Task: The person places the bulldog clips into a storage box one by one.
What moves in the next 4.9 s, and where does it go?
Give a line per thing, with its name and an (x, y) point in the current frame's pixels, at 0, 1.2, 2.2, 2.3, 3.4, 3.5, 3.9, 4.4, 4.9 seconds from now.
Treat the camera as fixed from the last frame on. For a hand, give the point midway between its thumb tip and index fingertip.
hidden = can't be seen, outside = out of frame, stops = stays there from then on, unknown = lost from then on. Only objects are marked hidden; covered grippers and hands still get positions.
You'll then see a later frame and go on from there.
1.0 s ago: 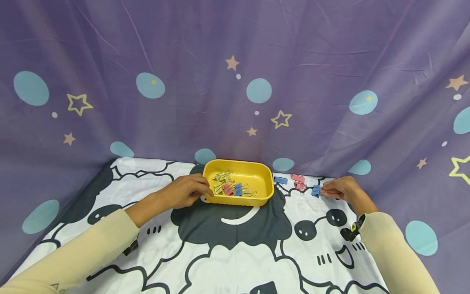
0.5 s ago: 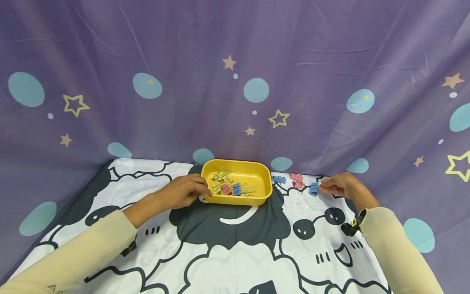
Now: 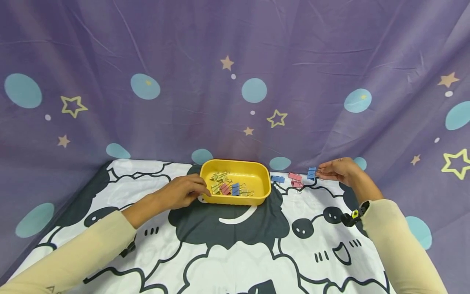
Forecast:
blue bulldog clip: (311, 173) (255, 169) (238, 173) (236, 173) (234, 177) stops
right hand: (312, 168) (256, 161) (237, 165) (235, 166) (264, 161) (268, 162) (282, 169) (294, 179) (296, 185)

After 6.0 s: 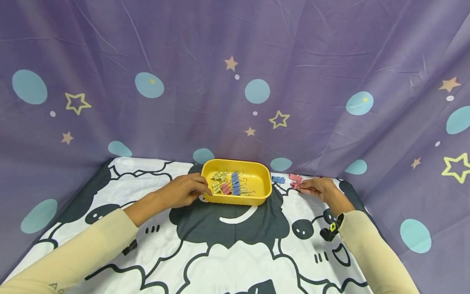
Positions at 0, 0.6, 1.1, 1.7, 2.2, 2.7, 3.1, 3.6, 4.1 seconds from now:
pink bulldog clip: (296, 185) (302, 183) (304, 172) (284, 162) (265, 163) (256, 170) (252, 176) (246, 178) (246, 178)
right hand: (294, 185) (301, 180) (304, 168) (285, 157) (265, 158) (255, 165) (250, 171) (248, 167) (261, 164)

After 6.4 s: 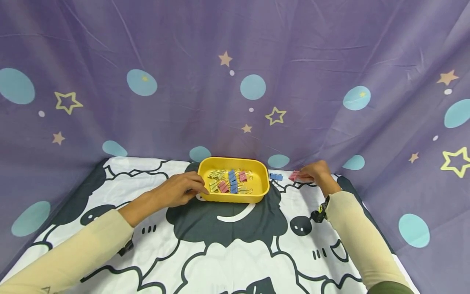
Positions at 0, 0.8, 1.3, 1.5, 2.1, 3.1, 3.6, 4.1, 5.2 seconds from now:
pink bulldog clip: hidden (298, 168) (281, 156) (269, 156) (249, 171) (245, 177) stops

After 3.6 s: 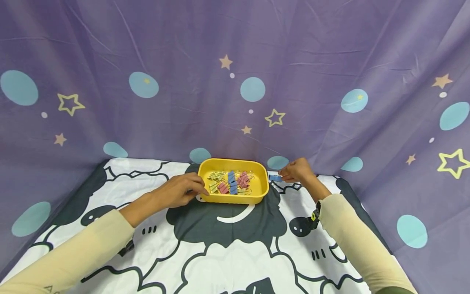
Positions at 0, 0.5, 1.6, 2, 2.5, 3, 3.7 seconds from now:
blue bulldog clip: (275, 178) (273, 178) (277, 175) (273, 166) (259, 168) (254, 175) (248, 189)
right hand: (274, 172) (269, 174) (277, 170) (274, 161) (260, 161) (254, 167) (255, 174)

